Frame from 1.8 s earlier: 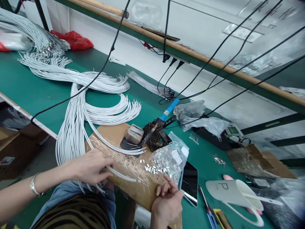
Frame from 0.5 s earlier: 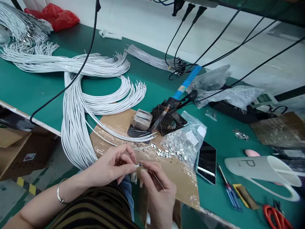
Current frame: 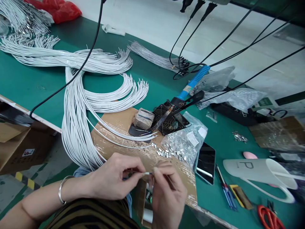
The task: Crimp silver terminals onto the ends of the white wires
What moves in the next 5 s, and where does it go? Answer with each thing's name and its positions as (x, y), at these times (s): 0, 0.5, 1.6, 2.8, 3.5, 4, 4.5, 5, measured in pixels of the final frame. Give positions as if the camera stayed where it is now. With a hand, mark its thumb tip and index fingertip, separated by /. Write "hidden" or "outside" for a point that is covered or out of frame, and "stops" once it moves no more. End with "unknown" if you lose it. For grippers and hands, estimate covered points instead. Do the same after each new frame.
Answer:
white wire: (143, 174) (141, 163) (145, 165) (135, 168) (141, 168) (142, 162) (142, 164) (138, 145)
thin solder wire: (170, 182) (179, 194) (172, 189) (174, 188) (179, 192) (159, 186) (167, 170) (173, 159)
small silver terminal: (151, 174) (146, 163) (150, 166) (149, 172) (150, 169) (147, 161) (146, 164) (147, 156)
left hand: (141, 174)/(142, 181) (149, 163)/(140, 170) (154, 166)/(142, 168) (149, 171)/(141, 175) (143, 168)/(143, 175) (149, 158)/(143, 164) (151, 163)/(141, 166) (146, 150)/(136, 151)
right hand: (156, 167)/(157, 179) (166, 173)/(158, 174) (150, 169)/(148, 166) (149, 171)/(145, 173) (152, 169)/(149, 176) (145, 166)/(145, 166) (152, 162)/(149, 177) (169, 150)/(164, 156)

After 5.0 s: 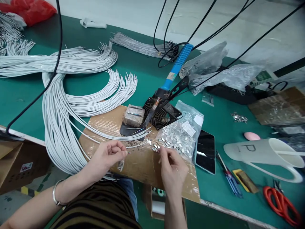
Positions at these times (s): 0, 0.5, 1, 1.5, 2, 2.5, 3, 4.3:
white wire: (125, 149) (129, 146) (125, 145) (128, 140) (128, 140) (128, 138) (129, 136) (131, 135)
thin solder wire: (167, 156) (160, 151) (164, 159) (162, 153) (161, 153) (160, 162) (161, 159) (161, 154)
small silver terminal: (136, 159) (137, 151) (138, 143) (140, 141) (141, 141) (142, 139) (142, 136) (144, 135)
left hand: (133, 153)/(125, 155) (136, 149)/(129, 151) (139, 142)/(135, 146) (141, 139)/(136, 143) (141, 141)/(137, 143) (140, 139)/(137, 140) (139, 137)/(136, 138) (140, 136)/(140, 136)
right hand: (161, 147)/(158, 154) (153, 145)/(155, 150) (146, 144)/(145, 146) (142, 139)/(141, 141) (142, 139)/(141, 142) (153, 142)/(149, 141) (152, 144)/(150, 150) (150, 140)/(151, 149)

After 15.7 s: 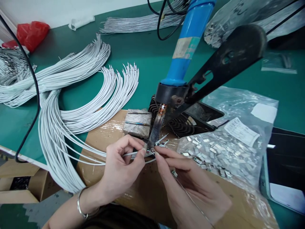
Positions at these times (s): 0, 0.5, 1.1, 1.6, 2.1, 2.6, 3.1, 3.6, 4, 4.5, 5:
thin solder wire: (186, 193) (186, 194) (185, 195) (185, 197) (187, 195) (199, 203) (186, 200) (187, 201) stops
right hand: (156, 155)/(158, 163) (157, 156)/(159, 165) (157, 155)/(157, 162) (156, 156)/(157, 164) (160, 155)/(161, 162) (177, 163)/(175, 178) (161, 165)/(163, 176) (161, 165)/(164, 177) (162, 164)/(165, 177) (161, 163)/(164, 174) (161, 163)/(165, 177)

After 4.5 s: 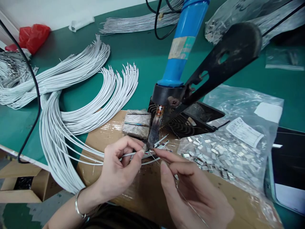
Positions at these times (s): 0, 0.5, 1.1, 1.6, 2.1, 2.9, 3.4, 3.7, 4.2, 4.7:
thin solder wire: (186, 202) (187, 204) (188, 204) (188, 204) (188, 204) (193, 200) (192, 200) (192, 200) (193, 203) (194, 203)

